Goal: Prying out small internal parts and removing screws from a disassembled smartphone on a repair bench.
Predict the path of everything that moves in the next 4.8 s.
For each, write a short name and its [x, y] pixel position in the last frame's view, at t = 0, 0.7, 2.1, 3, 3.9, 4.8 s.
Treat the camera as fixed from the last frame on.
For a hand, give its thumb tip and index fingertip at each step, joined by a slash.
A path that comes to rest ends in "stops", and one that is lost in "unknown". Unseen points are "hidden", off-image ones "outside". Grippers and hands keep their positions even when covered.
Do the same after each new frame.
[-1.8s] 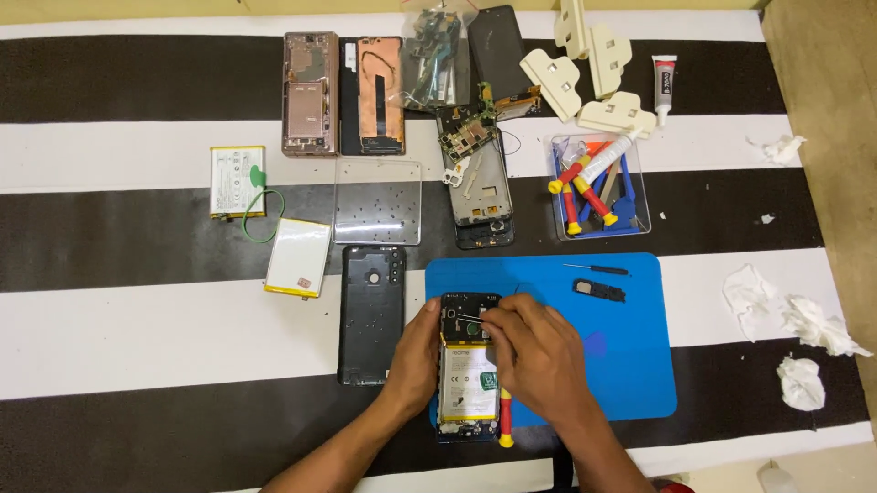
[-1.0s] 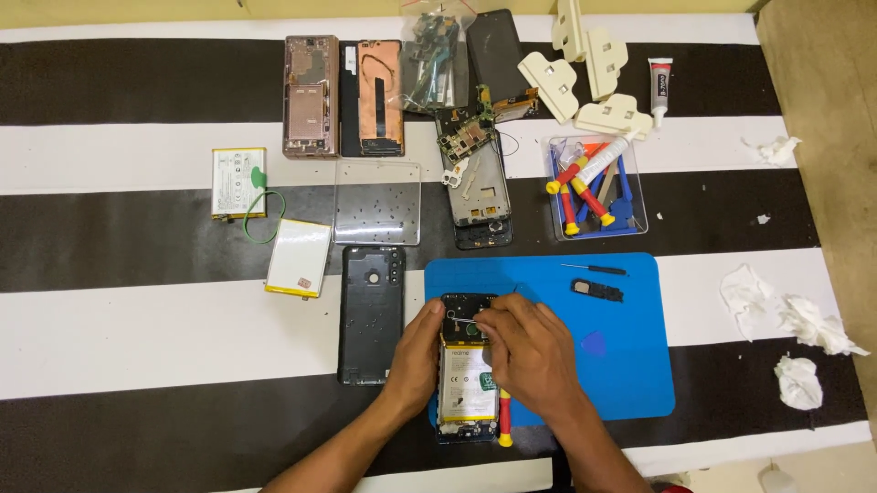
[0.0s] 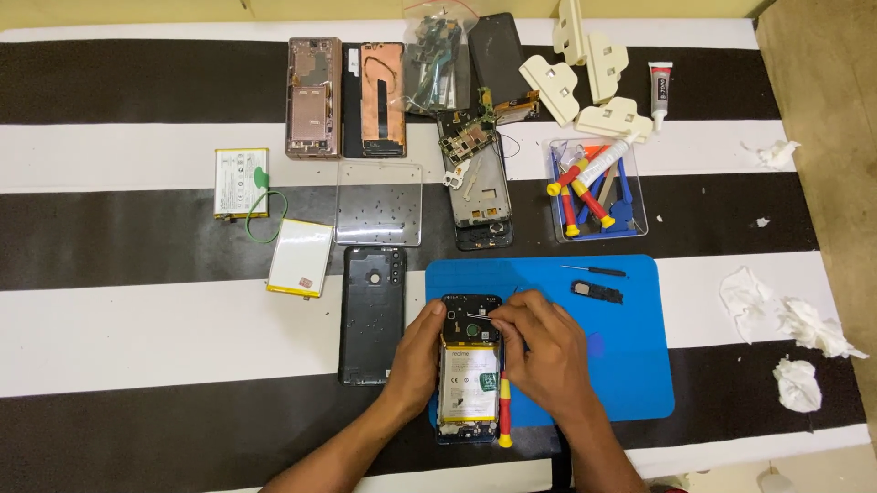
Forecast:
metal tweezers: [486, 319] [482, 319] [482, 337] [611, 389] stops
red and yellow screwdriver: [504, 411] [504, 411] [504, 411] [506, 409] [573, 326] [509, 316]
left hand: [439, 307]/[447, 332] [441, 307]/[453, 329] [457, 322]/[465, 324] [461, 327]/[468, 313] [460, 324]/[467, 320] [456, 330]/[468, 306]
right hand: [499, 319]/[494, 314] [495, 319]/[490, 316] [490, 334]/[492, 324] [521, 430]/[499, 416] [576, 335]/[591, 311] [516, 314]/[529, 295]

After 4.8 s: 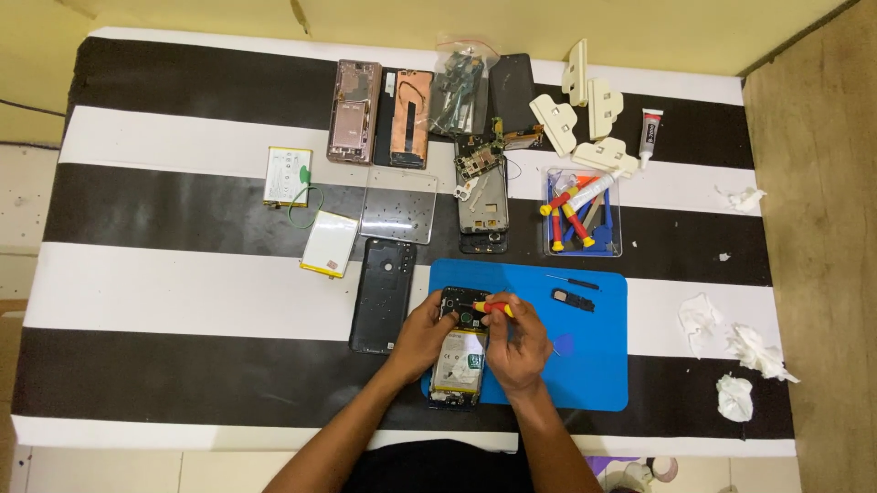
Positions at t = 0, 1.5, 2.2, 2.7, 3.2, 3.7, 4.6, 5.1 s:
red and yellow screwdriver: [492, 308] [482, 314] [480, 313] [484, 309] [480, 313] [482, 310] [477, 320] [571, 330]
left hand: [451, 318]/[463, 301] [454, 319]/[462, 307] [456, 324]/[465, 311] [456, 325]/[464, 311] [455, 327]/[463, 317] [456, 327]/[463, 312] [452, 331]/[458, 320] [451, 334]/[461, 310]
right hand: [500, 310]/[510, 295] [477, 317]/[489, 306] [474, 318]/[483, 311] [475, 314]/[489, 308] [472, 321]/[485, 308] [480, 315]/[493, 316] [483, 327]/[483, 327] [577, 331]/[610, 330]

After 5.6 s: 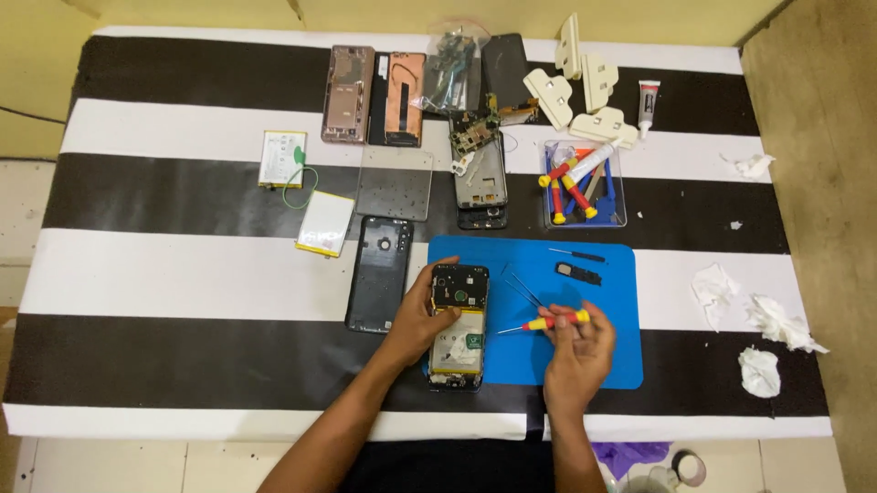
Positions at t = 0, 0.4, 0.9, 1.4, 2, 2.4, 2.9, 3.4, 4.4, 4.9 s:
opened smartphone with exposed battery: [458, 326] [458, 328] [458, 333] [432, 382] [431, 381] [427, 380] [458, 341] [462, 330] stops
metal tweezers: [528, 290] [528, 290] [475, 287] [345, 272] [333, 268] [315, 265] [402, 269] [490, 270] [449, 259] [456, 258]
red and yellow screwdriver: [551, 322] [504, 331] stops
left hand: [461, 312]/[457, 262] [461, 312]/[457, 266] [457, 318]/[459, 269] [433, 365]/[444, 320] [437, 361]/[441, 320] [433, 357]/[439, 318] [454, 328]/[460, 290] [460, 316]/[462, 279] stops
right hand: [563, 320]/[581, 302] [540, 318]/[549, 301] [533, 291]/[530, 283] [429, 263]/[417, 265] [418, 256]/[403, 262] [421, 255]/[407, 260] [503, 279]/[491, 287] [517, 292]/[506, 296] [504, 296]/[495, 303] [506, 295]/[496, 301]

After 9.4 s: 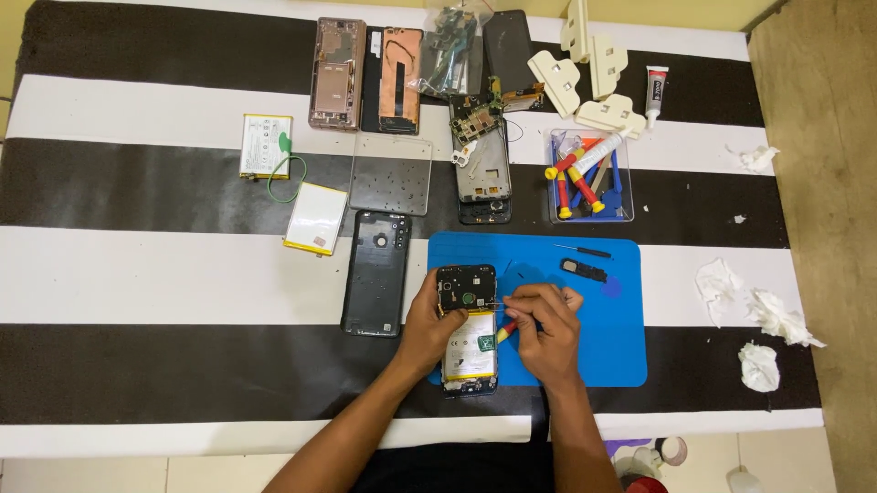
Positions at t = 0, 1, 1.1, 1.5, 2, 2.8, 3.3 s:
metal tweezers: [504, 305] [501, 307] [502, 307] [504, 307] [502, 305] [537, 307] [557, 292]
right hand: [513, 298]/[501, 307] [510, 301]/[498, 307] [511, 301]/[500, 308] [510, 302]/[501, 311] [510, 298]/[500, 306] [530, 300]/[527, 303] [522, 318]/[537, 307]

